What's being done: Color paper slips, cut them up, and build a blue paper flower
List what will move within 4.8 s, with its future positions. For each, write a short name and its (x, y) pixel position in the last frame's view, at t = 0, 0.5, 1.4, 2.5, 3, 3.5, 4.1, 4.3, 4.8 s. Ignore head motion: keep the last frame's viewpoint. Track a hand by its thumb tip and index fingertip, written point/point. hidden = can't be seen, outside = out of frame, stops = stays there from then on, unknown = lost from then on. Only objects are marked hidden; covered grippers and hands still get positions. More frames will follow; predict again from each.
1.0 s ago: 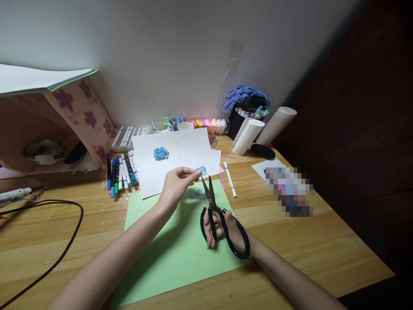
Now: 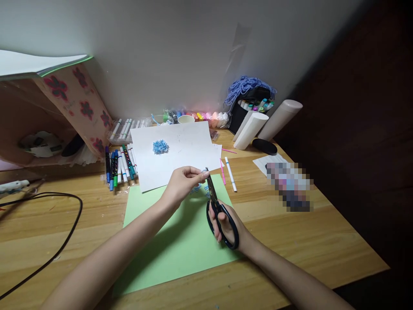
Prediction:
black scissors: (217, 209) (219, 206) (251, 181) stops
small blue colored paper slip: (205, 172) (202, 187) (199, 189) (208, 191) (216, 187) (217, 189) (219, 190) stops
left hand: (215, 175)/(204, 176) (207, 185)/(200, 188) (197, 187)/(195, 189) (201, 192)/(201, 192) (214, 194)/(214, 194) (216, 196)/(215, 193) (214, 189)/(214, 187) (209, 185)/(210, 185) (220, 184)/(218, 191)
right hand: (221, 215)/(210, 219) (231, 195)/(213, 216) (247, 181)/(253, 183) (215, 193)/(213, 197) (216, 191)/(217, 191) (217, 190)/(219, 191) (221, 187)/(222, 190) stops

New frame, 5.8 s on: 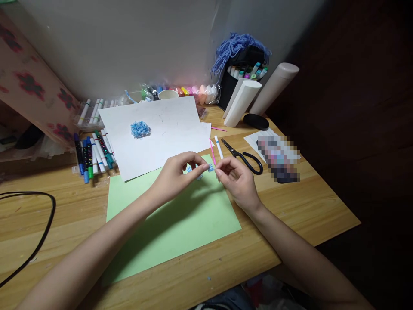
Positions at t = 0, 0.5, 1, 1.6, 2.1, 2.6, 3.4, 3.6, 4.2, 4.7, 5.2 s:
small blue colored paper slip: (212, 168) (217, 170) (214, 172) (212, 171) (213, 173) (213, 175) (215, 175) (214, 175) (218, 176) (219, 182) (219, 181)
left hand: (209, 164)/(207, 169) (215, 171)/(211, 174) (213, 173)/(212, 175) (210, 175)/(211, 175) (208, 175)/(211, 177) (208, 177)/(209, 180) (209, 176)/(210, 177) (208, 177)/(210, 178) (213, 177)/(214, 181) (214, 183)/(218, 186) (213, 183)/(218, 185)
right hand: (214, 169)/(216, 169) (219, 172)/(220, 173) (218, 175)/(215, 172) (216, 176)/(214, 173) (216, 177)/(214, 176) (213, 175)/(214, 175) (215, 176)/(216, 176) (215, 176)/(216, 176) (221, 174)/(220, 174) (220, 179)/(222, 180) (221, 180)/(224, 181)

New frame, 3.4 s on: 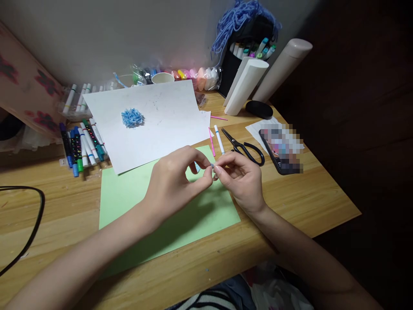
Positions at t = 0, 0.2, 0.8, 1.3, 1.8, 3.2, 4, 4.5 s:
small blue colored paper slip: (214, 167) (213, 168) (217, 168) (218, 175) (219, 174) stops
left hand: (207, 169)/(209, 170) (206, 169)/(208, 170) (211, 169)/(213, 174) (212, 176)/(217, 179) (211, 177)/(217, 179) (213, 174)/(215, 176) stops
right hand: (214, 168)/(215, 169) (214, 168)/(214, 169) (220, 167)/(219, 166) (219, 172)/(222, 173) (220, 173)/(223, 174) (218, 171)/(217, 172) stops

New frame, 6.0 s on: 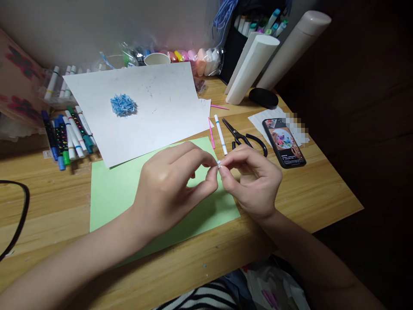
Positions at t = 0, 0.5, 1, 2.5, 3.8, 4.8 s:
small blue colored paper slip: (219, 164) (219, 164) (218, 165) (221, 178) (181, 172) (162, 167)
left hand: (213, 167)/(214, 170) (213, 166)/(214, 171) (213, 167)/(216, 173) (217, 171)/(218, 180) (178, 171)/(177, 176) (159, 167)/(160, 170)
right hand: (218, 167)/(220, 169) (219, 167)/(222, 168) (218, 168)/(221, 168) (220, 179)/(226, 174) (181, 172)/(184, 169) (160, 163)/(165, 165)

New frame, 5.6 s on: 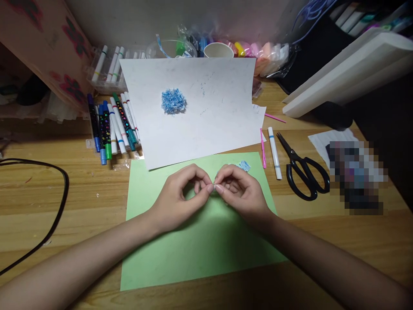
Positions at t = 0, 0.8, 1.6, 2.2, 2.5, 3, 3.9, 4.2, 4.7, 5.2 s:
right hand: (215, 186)/(217, 185) (217, 187)/(219, 188) (214, 189)/(216, 191) (214, 189)/(216, 191) (215, 190)/(216, 191) (214, 191)/(216, 192) (214, 194)/(218, 192) (214, 193)/(217, 192) (214, 190)/(217, 188) (215, 186)/(217, 186)

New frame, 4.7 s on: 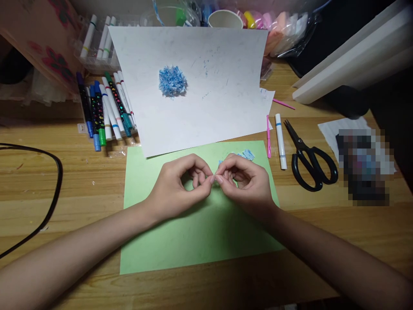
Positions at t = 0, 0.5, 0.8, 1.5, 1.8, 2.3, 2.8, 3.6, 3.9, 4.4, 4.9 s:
right hand: (215, 179)/(218, 176) (216, 175)/(219, 175) (216, 176)/(220, 176) (216, 179)/(220, 179) (217, 179)/(220, 179) (216, 179)/(219, 180) (212, 178)/(210, 169) (215, 174)/(215, 173) (215, 174)/(218, 175) (215, 176)/(217, 178) (214, 179)/(216, 179)

